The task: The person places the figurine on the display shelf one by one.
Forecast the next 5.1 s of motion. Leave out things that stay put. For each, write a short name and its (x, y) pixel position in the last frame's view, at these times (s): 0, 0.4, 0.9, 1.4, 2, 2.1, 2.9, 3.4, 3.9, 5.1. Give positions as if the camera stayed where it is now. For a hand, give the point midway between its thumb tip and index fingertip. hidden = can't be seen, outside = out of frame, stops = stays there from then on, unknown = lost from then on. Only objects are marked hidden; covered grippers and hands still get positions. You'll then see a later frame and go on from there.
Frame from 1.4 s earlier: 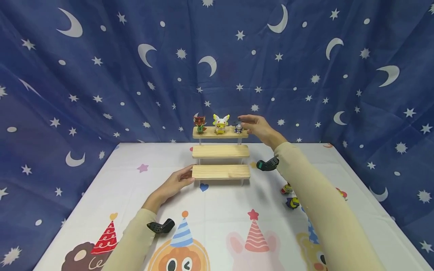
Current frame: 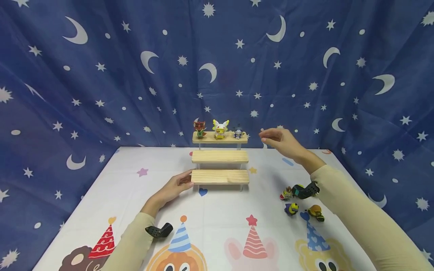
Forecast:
cream figurine with brown top: (286, 193) (286, 193) (286, 193) (286, 193) (286, 193) (286, 193) (285, 193) (283, 190) (279, 178) (242, 160)
right hand: (259, 138) (269, 155) (281, 175) (285, 183) (285, 188) (285, 188) (284, 187) (282, 181) (278, 170) (241, 153)

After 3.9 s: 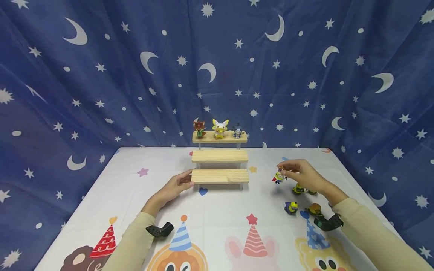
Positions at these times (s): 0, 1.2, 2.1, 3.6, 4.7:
cream figurine with brown top: (279, 177) (242, 159) (218, 153) (202, 154) (201, 153)
right hand: (278, 169) (241, 152) (217, 145) (199, 146) (201, 148)

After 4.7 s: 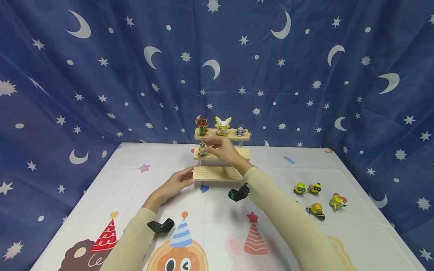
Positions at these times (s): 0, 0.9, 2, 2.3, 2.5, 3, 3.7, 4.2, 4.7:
yellow figurine with black mask: (315, 188) (315, 188) (315, 188) (315, 188) (315, 188) (315, 188) (314, 186) (309, 177) (299, 171)
right hand: (204, 145) (219, 155) (268, 177) (287, 173) (300, 173) (310, 184) (310, 185) (307, 175) (296, 167)

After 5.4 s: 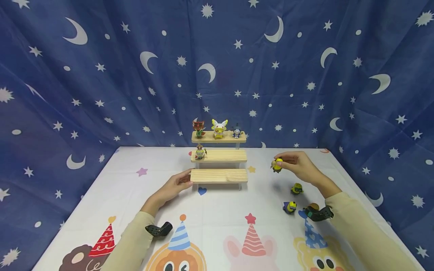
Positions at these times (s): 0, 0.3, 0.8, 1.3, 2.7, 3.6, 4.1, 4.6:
yellow figurine with black mask: (277, 166) (266, 163) (251, 156) (234, 152) (217, 151) stops
right hand: (274, 162) (263, 159) (248, 153) (232, 149) (213, 147) (214, 148) (214, 148) (219, 145)

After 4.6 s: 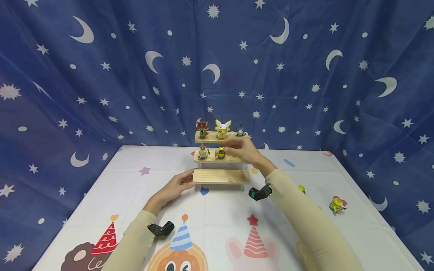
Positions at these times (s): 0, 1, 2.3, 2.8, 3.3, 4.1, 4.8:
yellow and green figurine: (301, 190) (301, 190) (301, 190) (300, 192) (300, 191) (296, 181) (284, 172)
right hand: (223, 146) (267, 165) (298, 189) (298, 191) (297, 190) (295, 177) (283, 168)

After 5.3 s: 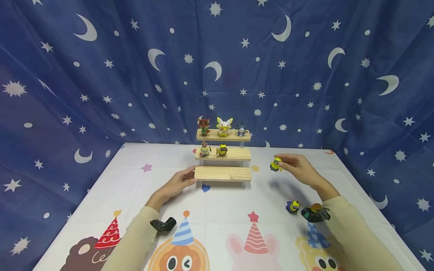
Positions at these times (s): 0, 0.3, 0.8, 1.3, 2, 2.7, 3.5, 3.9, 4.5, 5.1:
yellow and green figurine: (276, 164) (270, 161) (262, 158) (253, 152) (243, 149) (238, 149) stops
right hand: (275, 160) (269, 157) (262, 153) (252, 148) (242, 145) (236, 145) (235, 146) (235, 145) (243, 143) (259, 148)

